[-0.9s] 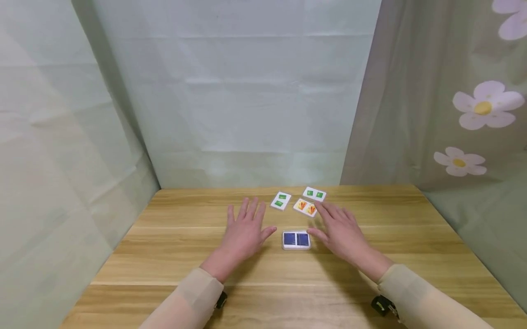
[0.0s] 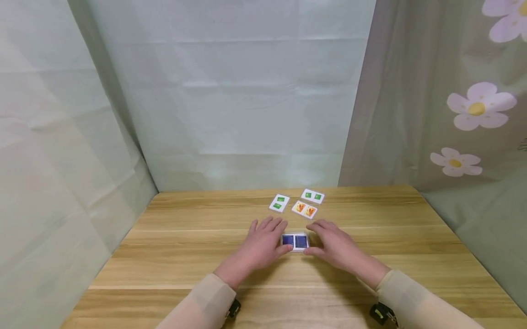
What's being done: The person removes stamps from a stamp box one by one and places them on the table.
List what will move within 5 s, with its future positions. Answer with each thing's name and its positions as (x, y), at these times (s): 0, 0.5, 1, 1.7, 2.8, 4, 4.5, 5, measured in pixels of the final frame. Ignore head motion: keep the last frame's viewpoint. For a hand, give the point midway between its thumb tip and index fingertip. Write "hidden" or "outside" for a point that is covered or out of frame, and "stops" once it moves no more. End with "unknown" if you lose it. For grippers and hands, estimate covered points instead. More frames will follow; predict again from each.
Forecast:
left hand: (281, 235) (284, 239) (283, 241) (281, 243) (284, 250) (286, 250) (285, 249) (277, 244)
right hand: (296, 240) (296, 245) (296, 246) (295, 245) (297, 251) stops

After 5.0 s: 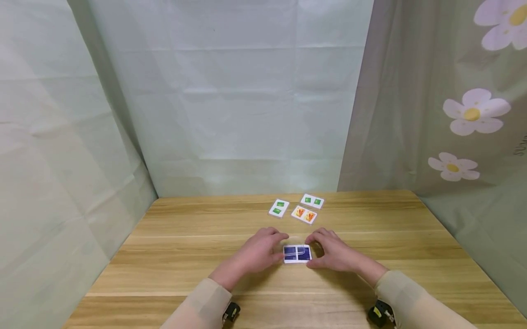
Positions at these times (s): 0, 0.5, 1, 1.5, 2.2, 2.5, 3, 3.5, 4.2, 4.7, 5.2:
clear plastic lid: (291, 247) (276, 237) (265, 232) (255, 228) stops
left hand: (277, 249) (263, 239) (251, 233) (242, 229) (239, 228) (239, 228) (239, 228) (251, 228) (274, 246) (278, 253) (278, 257)

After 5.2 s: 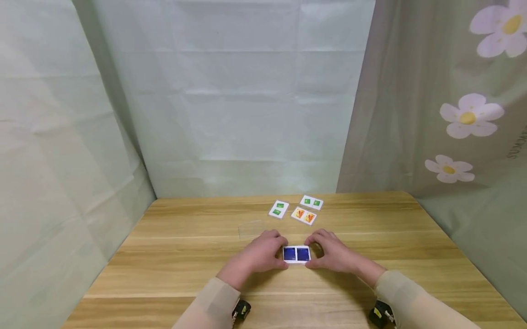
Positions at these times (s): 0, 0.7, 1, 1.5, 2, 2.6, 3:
dark blue stamp: (303, 254) (302, 254) (304, 251) (304, 249) (307, 248) (315, 240) (326, 232)
right hand: (296, 258) (296, 254) (296, 253) (297, 250) (298, 252) (306, 242) (318, 233)

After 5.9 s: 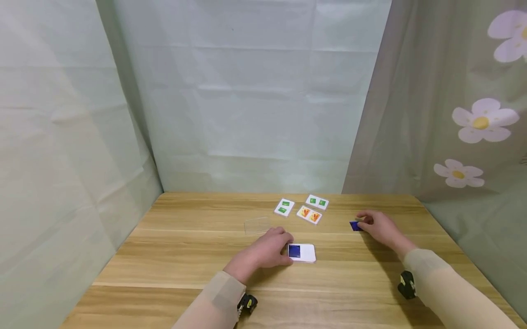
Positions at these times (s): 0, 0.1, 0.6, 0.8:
right hand: (350, 221) (350, 221) (332, 226) (323, 229)

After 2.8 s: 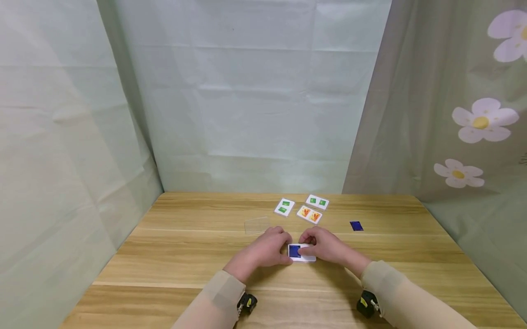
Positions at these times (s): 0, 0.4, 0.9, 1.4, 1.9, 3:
dark blue stamp: hidden (296, 250) (297, 249) (298, 248) (299, 248) (311, 238)

